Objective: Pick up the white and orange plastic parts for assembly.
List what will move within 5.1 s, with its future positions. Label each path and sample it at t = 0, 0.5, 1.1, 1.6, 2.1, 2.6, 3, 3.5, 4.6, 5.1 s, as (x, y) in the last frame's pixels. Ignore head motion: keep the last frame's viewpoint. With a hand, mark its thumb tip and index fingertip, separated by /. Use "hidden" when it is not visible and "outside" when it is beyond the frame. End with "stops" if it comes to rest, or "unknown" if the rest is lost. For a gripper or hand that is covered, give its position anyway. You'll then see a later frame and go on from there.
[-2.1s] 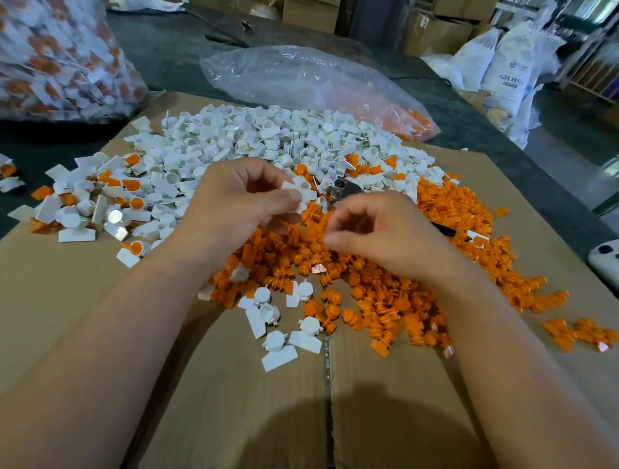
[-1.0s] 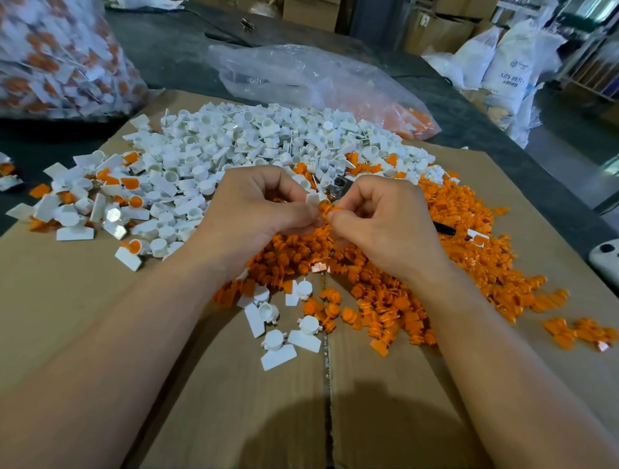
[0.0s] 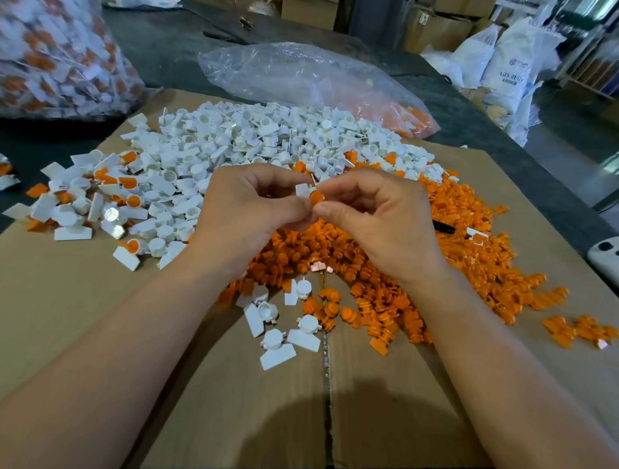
cloth-wrapped pliers: (342, 187) (342, 187) (342, 187) (342, 187) (342, 187) (342, 187) (342, 187) (342, 187) (342, 187) (361, 209)
left hand: (309, 205)/(314, 182) (308, 207)/(318, 199) (307, 209)/(306, 200) (309, 208)/(296, 202) (312, 211)/(303, 207) (312, 212)/(301, 206) (316, 211)/(313, 202) (314, 206)/(306, 200) stops
right hand: (312, 206)/(314, 181) (312, 215)/(312, 191) (308, 219)/(314, 170) (309, 219)/(310, 166) (314, 209)/(312, 177) (315, 210)/(312, 180) (315, 209)/(312, 178) (314, 218)/(324, 168) (370, 182)/(372, 166) (356, 240)/(381, 202)

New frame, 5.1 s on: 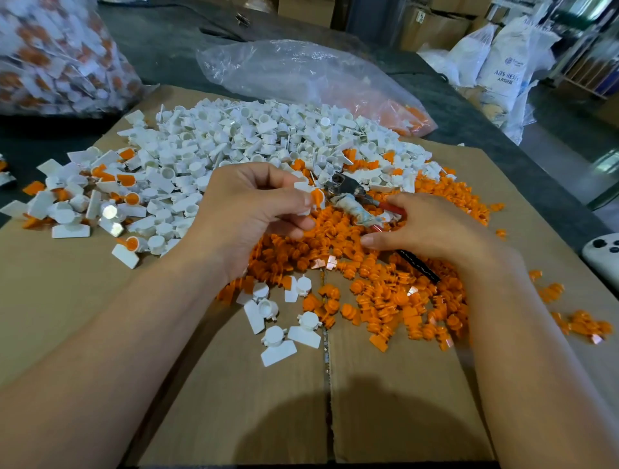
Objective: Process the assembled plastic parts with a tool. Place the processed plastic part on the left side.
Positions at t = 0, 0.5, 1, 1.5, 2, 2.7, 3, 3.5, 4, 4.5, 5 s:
white plastic part: (306, 190) (301, 187) (285, 169) (274, 158) (276, 158) (273, 162) (271, 165) (267, 165) (291, 174) (304, 192) (312, 197)
orange plastic cap: (317, 197) (313, 194) (298, 171) (288, 158) (290, 159) (286, 162) (285, 165) (280, 166) (301, 175) (314, 195) (320, 203)
cloth-wrapped pliers: (362, 206) (370, 196) (392, 153) (345, 176) (334, 187) (332, 190) (328, 192) (323, 193) (363, 176) (352, 201) (353, 204)
left hand: (311, 203)/(305, 195) (308, 198)/(301, 192) (295, 180)/(284, 173) (293, 162)/(278, 160) (290, 165)/(284, 163) (289, 168)/(283, 168) (285, 171)/(280, 170) (282, 175)/(276, 171) (294, 174)/(300, 172) (303, 186)/(315, 179) (311, 189)/(325, 181)
right hand: (355, 237)/(380, 200) (377, 213)/(386, 195) (389, 180)/(390, 180) (344, 197)/(346, 174) (331, 206)/(340, 199) (327, 212)/(338, 210) (327, 217)/(337, 214) (324, 217)/(337, 214) (347, 202)/(374, 189) (336, 225)/(368, 188) (334, 231)/(367, 192)

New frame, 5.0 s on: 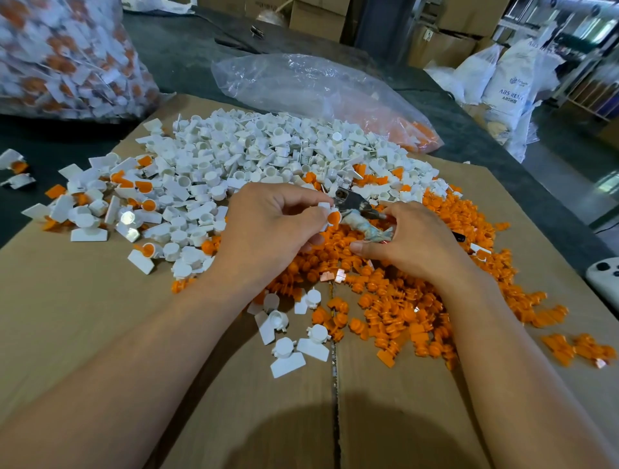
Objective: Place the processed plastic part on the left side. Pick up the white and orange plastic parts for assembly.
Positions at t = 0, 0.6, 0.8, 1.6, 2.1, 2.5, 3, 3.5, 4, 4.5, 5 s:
white plastic part: (326, 212) (326, 211) (326, 212) (331, 205) (335, 206) (334, 207) (288, 182) (127, 142) hidden hidden hidden
orange plastic cap: (334, 219) (335, 218) (335, 217) (338, 204) (339, 197) (338, 196) (294, 173) (110, 141) hidden hidden hidden
left hand: (325, 204)/(340, 197) (324, 206)/(339, 200) (325, 208)/(339, 200) (325, 205)/(334, 194) (328, 195)/(335, 196) (325, 194)/(336, 199) (298, 187)/(296, 177) (122, 149)/(147, 148) (205, 154)/(209, 148) (214, 190)/(217, 175) (262, 162)/(269, 141)
right hand: (343, 244)/(376, 206) (340, 249)/(366, 209) (344, 229)/(358, 194) (332, 218)/(337, 195) (335, 212)/(339, 188) (341, 211)/(335, 191) (338, 215)/(332, 189) (340, 208)/(342, 190) (347, 208)/(344, 193) (347, 210)/(344, 198) (322, 263)/(323, 255)

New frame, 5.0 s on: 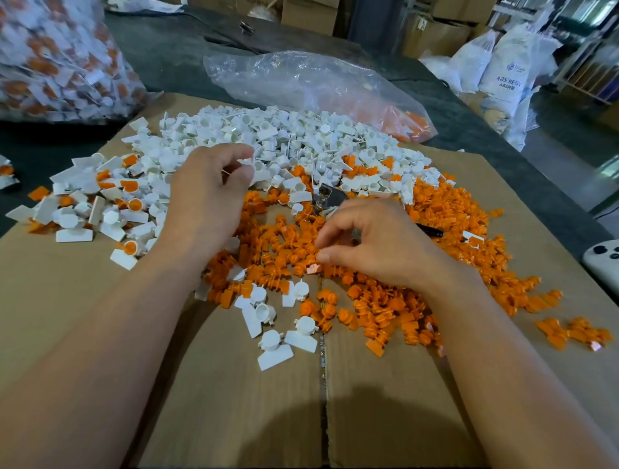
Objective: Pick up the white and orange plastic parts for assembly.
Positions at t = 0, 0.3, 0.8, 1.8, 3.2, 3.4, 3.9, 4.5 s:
white plastic part: (242, 166) (286, 182) (298, 194) (305, 201) (309, 203) (306, 204) (305, 195) (310, 190)
orange plastic cap: hidden hidden (322, 224) (322, 204) (320, 211) (315, 209) (319, 200) (321, 194)
left hand: (244, 155)/(251, 134) (275, 186)/(294, 162) (295, 214)/(305, 180) (306, 226)/(317, 191) (313, 221)/(324, 191) (326, 236)/(321, 193) (313, 211)/(310, 186) (325, 204)/(314, 195)
right hand: (309, 255)/(309, 247) (302, 271)/(295, 243) (314, 227)/(321, 222) (321, 203)/(323, 192) (317, 210)/(314, 185) (308, 210)/(310, 189) (311, 208)/(314, 185) (321, 197)/(325, 195)

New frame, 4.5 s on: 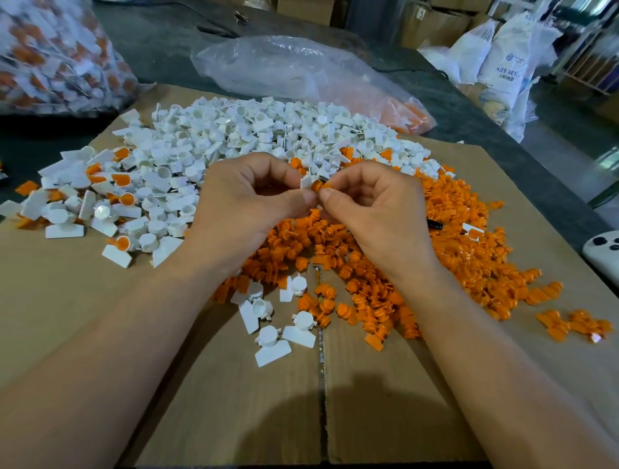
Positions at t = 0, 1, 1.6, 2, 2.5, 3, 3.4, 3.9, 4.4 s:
white plastic part: (307, 182) (308, 196) (299, 187) (296, 184) (300, 192) stops
orange plastic cap: (318, 187) (320, 198) (313, 196) (312, 196) (313, 201) (312, 196) (313, 196) (316, 199) (317, 201)
left hand: (322, 196)/(311, 187) (320, 216)/(315, 186) (307, 194)/(316, 192) (303, 197)/(315, 193) (306, 204)/(300, 202) (308, 199)/(298, 197) (307, 199)/(298, 197) (311, 200)/(300, 197) (311, 203)/(301, 198)
right hand: (318, 189)/(322, 187) (316, 199)/(331, 222) (305, 202)/(321, 218) (300, 208)/(297, 169) (303, 208)/(301, 177) (311, 209)/(306, 167) (303, 210)/(304, 172) (302, 213)/(317, 169) (306, 208)/(308, 179)

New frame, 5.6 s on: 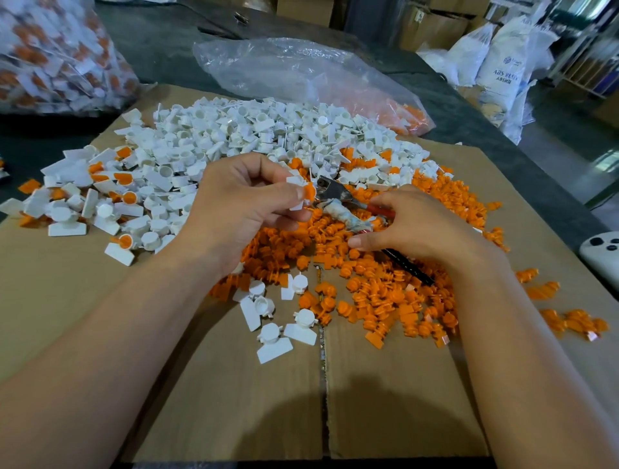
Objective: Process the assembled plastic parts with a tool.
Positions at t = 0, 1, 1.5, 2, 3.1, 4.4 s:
cloth-wrapped pliers: (348, 209) (389, 148) (342, 173) (329, 181) (321, 185) (314, 191)
white plastic part: (297, 187) (278, 162) (270, 149) (271, 150) (269, 158) (265, 162)
orange plastic cap: (309, 192) (293, 165) (286, 154) (286, 155) (284, 160) (278, 166)
left hand: (305, 195)/(293, 189) (287, 171)/(278, 163) (281, 158)/(273, 155) (285, 157)/(278, 155) (280, 162)/(279, 166) (278, 169)/(275, 170)
right hand: (344, 238)/(363, 192) (383, 172)/(387, 173) (334, 193)/(340, 174) (325, 201)/(335, 187) (318, 211)/(329, 207) (316, 219)/(327, 214)

